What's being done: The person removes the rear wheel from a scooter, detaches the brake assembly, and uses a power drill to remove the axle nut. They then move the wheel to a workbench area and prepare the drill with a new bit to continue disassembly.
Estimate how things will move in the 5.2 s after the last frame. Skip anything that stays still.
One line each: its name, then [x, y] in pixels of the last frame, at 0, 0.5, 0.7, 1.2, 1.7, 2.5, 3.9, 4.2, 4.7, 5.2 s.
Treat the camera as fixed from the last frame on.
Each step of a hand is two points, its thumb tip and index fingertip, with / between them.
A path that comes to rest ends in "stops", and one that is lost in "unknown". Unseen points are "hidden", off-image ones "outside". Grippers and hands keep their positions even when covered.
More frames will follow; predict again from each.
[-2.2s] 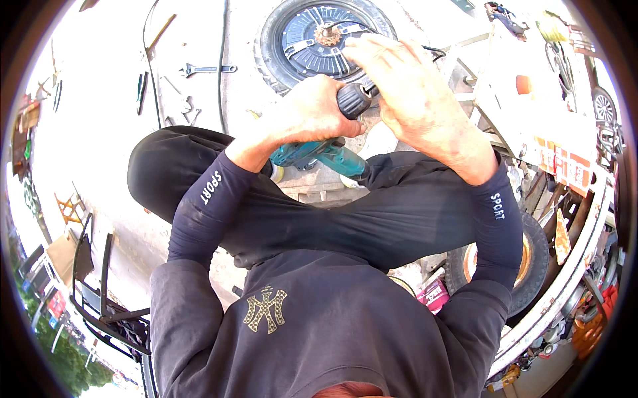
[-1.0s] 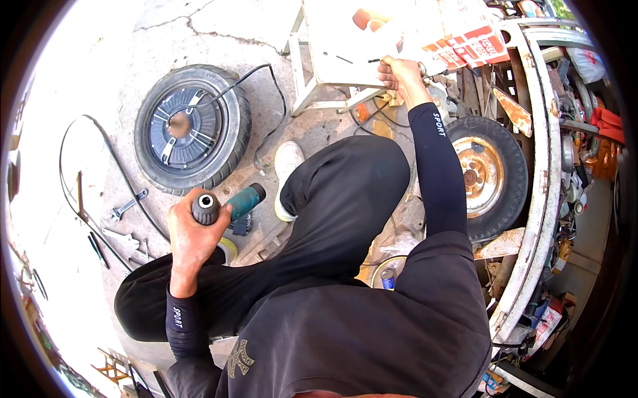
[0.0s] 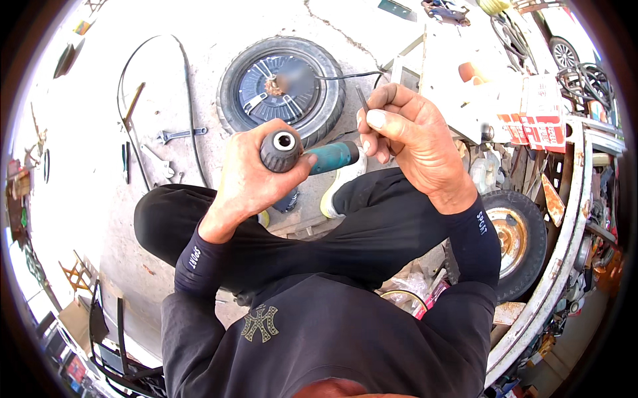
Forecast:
teal cordless drill: [304, 156] [259, 158] [268, 154] [274, 151] [255, 145] [294, 200] [314, 270] [315, 275] [312, 268] [307, 268]
slim steel hex bit: [363, 100] [249, 134] [255, 125] [280, 113] [281, 120] [278, 139] [308, 218] [306, 233] [307, 242] [309, 242]
left hand: [310, 160]/[295, 154] [285, 163]/[271, 152] [286, 157]/[277, 148] [296, 155]/[284, 145] [291, 148]/[281, 127] [326, 209]/[312, 183] [327, 256]/[312, 222] [316, 261]/[312, 228] [313, 278]/[313, 230] [301, 264]/[309, 230]
right hand: [378, 111]/[368, 104] [289, 149]/[265, 108] [294, 138]/[273, 102] [325, 104]/[300, 106] [323, 107]/[299, 108] [316, 124]/[302, 124] [314, 213]/[308, 197] [317, 223]/[309, 211] [319, 235]/[311, 227] [323, 236]/[318, 231]

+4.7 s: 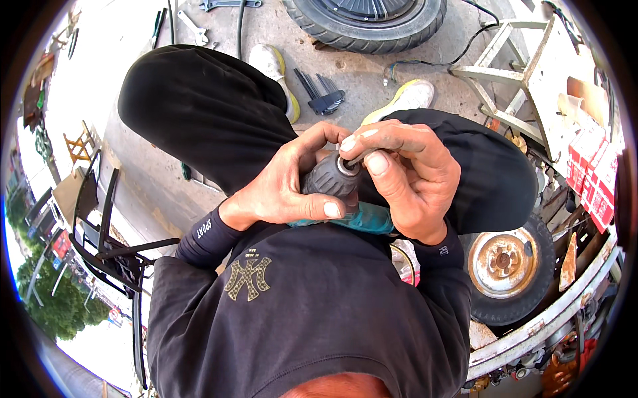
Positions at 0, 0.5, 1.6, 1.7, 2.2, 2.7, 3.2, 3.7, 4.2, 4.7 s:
left hand: [339, 214]/[356, 145] [328, 187]/[352, 142] [313, 171]/[346, 123] [320, 195]/[351, 122] [328, 171]/[348, 122] [316, 180]/[340, 140] [319, 175]/[346, 129] [313, 160]/[341, 134] [315, 156]/[344, 125] [316, 158]/[347, 135]
right hand: [371, 154]/[365, 138] [377, 158]/[375, 148] [370, 155]/[365, 148] [370, 156]/[365, 148] [369, 153]/[366, 145] [369, 153]/[365, 144] [368, 150]/[364, 140] [366, 149]/[362, 138] [367, 146]/[363, 135] [368, 143]/[364, 132]

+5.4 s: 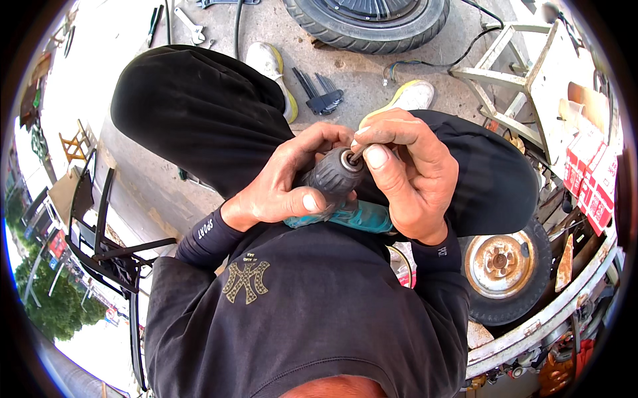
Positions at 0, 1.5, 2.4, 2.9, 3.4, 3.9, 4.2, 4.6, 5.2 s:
teal cordless drill: [334, 197] [332, 201] [291, 172] [305, 65] [327, 100] outside [546, 46] [456, 48] [435, 37]
slim steel hex bit: [359, 154] hidden hidden hidden hidden hidden hidden [366, 13] [371, 19]
left hand: [329, 193]/[355, 140] [353, 186]/[355, 173] [352, 141]/[344, 132] [355, 44]/[322, 27] [369, 80]/[351, 71] unknown
right hand: [371, 147]/[366, 138] [365, 155]/[367, 141] [337, 88]/[351, 89] outside [373, 51]/[377, 50] [430, 23]/outside [479, 24]/outside [433, 69]/[431, 69] [417, 59]/[421, 57]

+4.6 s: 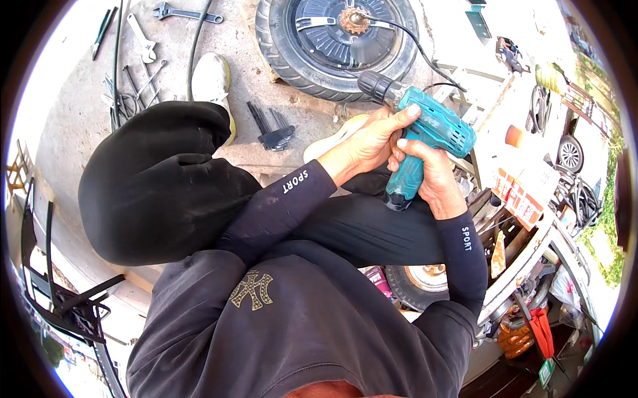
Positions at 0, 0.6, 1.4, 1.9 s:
teal cordless drill: [427, 124] [402, 97] [392, 99] [390, 91]
left hand: [413, 106]/[423, 134] [346, 66]/[372, 67] [342, 73]/[365, 70] [373, 71]/[361, 62]
right hand: [403, 141]/[399, 139] [382, 117]/[383, 112] [390, 115]/[392, 103] [392, 108]/[396, 95]

